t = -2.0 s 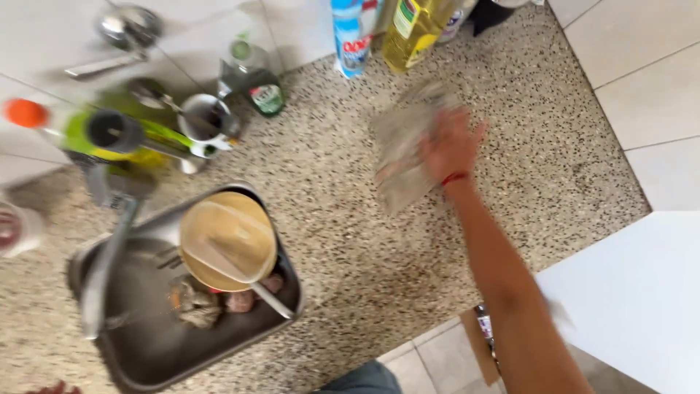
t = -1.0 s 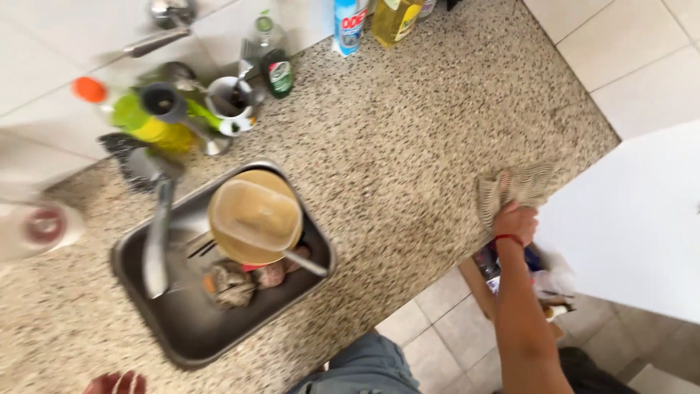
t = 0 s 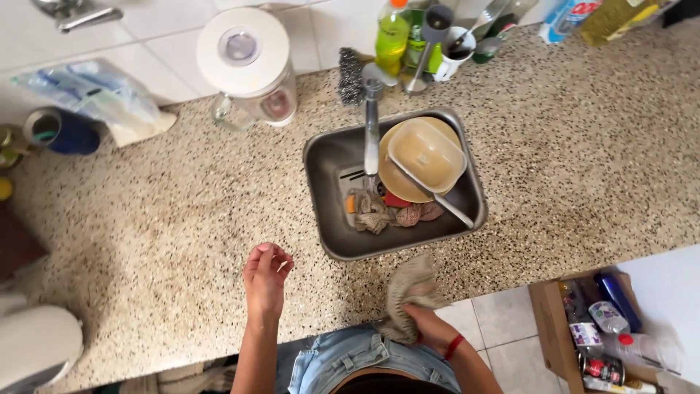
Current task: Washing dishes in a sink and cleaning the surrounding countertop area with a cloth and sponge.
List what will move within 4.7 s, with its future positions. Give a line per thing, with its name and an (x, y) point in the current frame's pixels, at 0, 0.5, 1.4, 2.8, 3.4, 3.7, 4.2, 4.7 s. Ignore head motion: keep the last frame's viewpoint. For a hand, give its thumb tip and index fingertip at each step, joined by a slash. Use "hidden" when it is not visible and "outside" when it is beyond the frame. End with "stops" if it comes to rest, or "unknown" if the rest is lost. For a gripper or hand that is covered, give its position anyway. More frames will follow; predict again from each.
beige striped cloth: (409, 293) (359, 189) (347, 173) stops
green dish soap bottle: (499, 33) (499, 33) (499, 33) (499, 33) (499, 33) (530, 41) (485, 174) (481, 196)
left hand: (270, 247)/(275, 251) (303, 265)/(310, 269) (358, 197)/(360, 201) (387, 180)/(382, 178) (375, 166)/(378, 172) (369, 178)/(374, 178) (362, 203)/(365, 203) (408, 205)/(382, 193)
right hand: (402, 305)/(391, 311) (342, 200)/(353, 189) (392, 119)/(397, 111) (410, 106)/(412, 97) (479, 39)/(508, 13) (504, 43)/(535, 31) (487, 191)/(474, 171) (489, 214)/(469, 193)

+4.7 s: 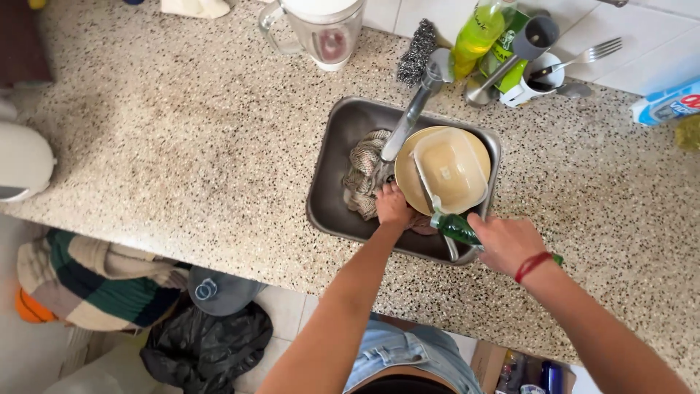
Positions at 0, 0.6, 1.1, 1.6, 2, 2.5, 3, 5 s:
green dish soap bottle: (487, 236) (469, 242) (444, 252) (441, 225) (452, 213) (490, 186) (605, 95) (594, 89)
yellow and red sponge: (388, 196) (371, 193) (365, 182) (371, 177) (381, 190) (388, 175) (379, 176) (425, 193)
clear plastic container: (450, 171) (450, 171) (450, 171) (450, 171) (450, 171) (450, 171) (450, 171) (422, 169)
left hand: (411, 209)/(393, 185) (362, 196)/(358, 191) (367, 194)/(364, 161) (369, 146)/(393, 161) (379, 155)/(405, 175) (398, 182)/(397, 145) (390, 169)/(388, 154) (410, 169)/(408, 166)
right hand: (484, 258)/(476, 228) (462, 264)/(466, 238) (439, 272)/(444, 246) (434, 240)/(431, 213) (446, 224)/(443, 202) (462, 189)/(483, 173) (588, 94)/(627, 81) (442, 183)/(425, 189)

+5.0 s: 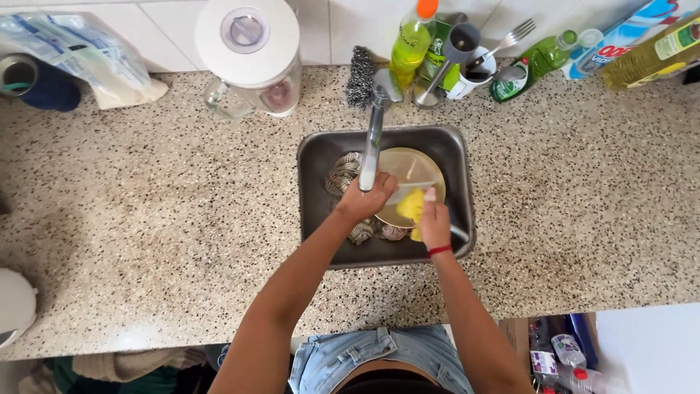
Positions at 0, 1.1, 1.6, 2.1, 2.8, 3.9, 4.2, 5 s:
yellow and red sponge: (413, 209) (381, 220) (396, 213) (421, 196) (437, 181) (424, 167) (405, 205) (426, 186)
clear plastic container: (402, 184) (396, 197) (410, 196) (405, 233) (414, 217) (406, 213) (406, 198) (416, 208)
left hand: (392, 188)/(389, 186) (371, 202)/(387, 213) (382, 202)/(390, 208) (383, 199)/(404, 206) (401, 218)/(396, 235) (385, 208)/(389, 218) (377, 202)/(383, 211) (401, 191)/(410, 218)
right hand: (426, 195)/(412, 203) (376, 238)/(375, 216) (391, 231)/(392, 208) (414, 211)/(413, 198) (432, 181)/(429, 175) (422, 185)/(420, 162) (406, 223)/(398, 204) (410, 195)/(421, 179)

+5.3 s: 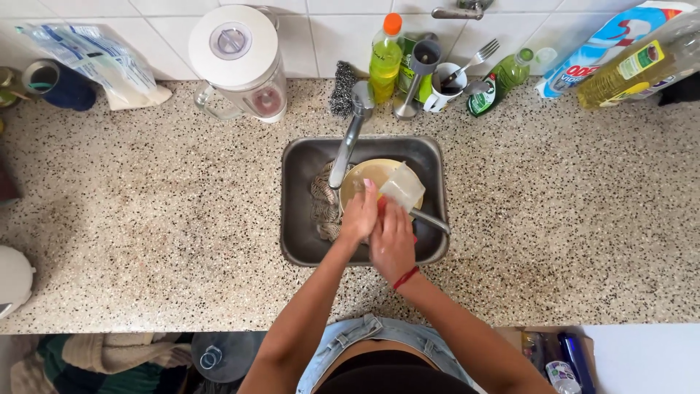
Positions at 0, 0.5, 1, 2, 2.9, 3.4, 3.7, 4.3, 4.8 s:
yellow and red sponge: (386, 208) (418, 196) (411, 197) (387, 207) (391, 201) (396, 192) (376, 212) (408, 199) (392, 207)
clear plastic container: (398, 192) (388, 214) (382, 199) (376, 198) (380, 201) (373, 210) (383, 198) (385, 226) (378, 220)
left hand: (370, 175)/(371, 195) (379, 207)/(365, 229) (348, 197)/(359, 212) (368, 190)/(379, 201) (378, 231)/(393, 221) (377, 240)/(395, 232) (374, 230)/(386, 224) (375, 254)/(400, 246) (372, 239)/(387, 234)
right hand: (372, 226)/(373, 210) (401, 180)/(398, 182) (401, 179)/(399, 174) (381, 216)/(389, 198) (390, 208)/(383, 195) (393, 190)/(392, 182) (379, 222)/(372, 207) (397, 183)/(386, 186) (385, 211)/(389, 198)

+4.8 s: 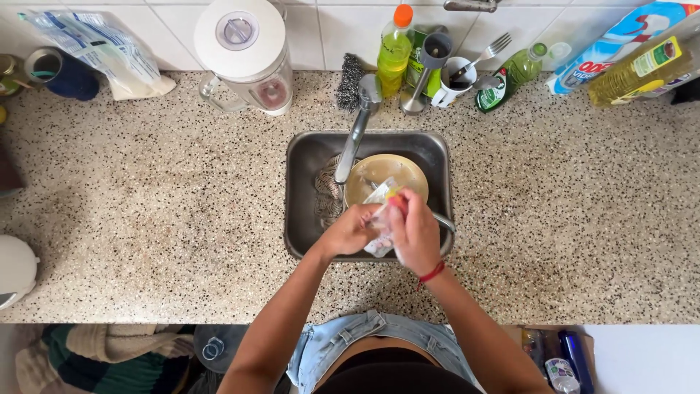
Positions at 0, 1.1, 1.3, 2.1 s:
yellow and red sponge: (397, 202) (406, 192) (407, 192) (375, 215)
left hand: (377, 235)/(392, 230) (380, 246)/(392, 244) (380, 254)/(392, 252) (377, 232)/(386, 230)
right hand: (391, 207)/(394, 194) (400, 196)/(396, 186) (399, 193)/(398, 184) (373, 227)/(374, 217)

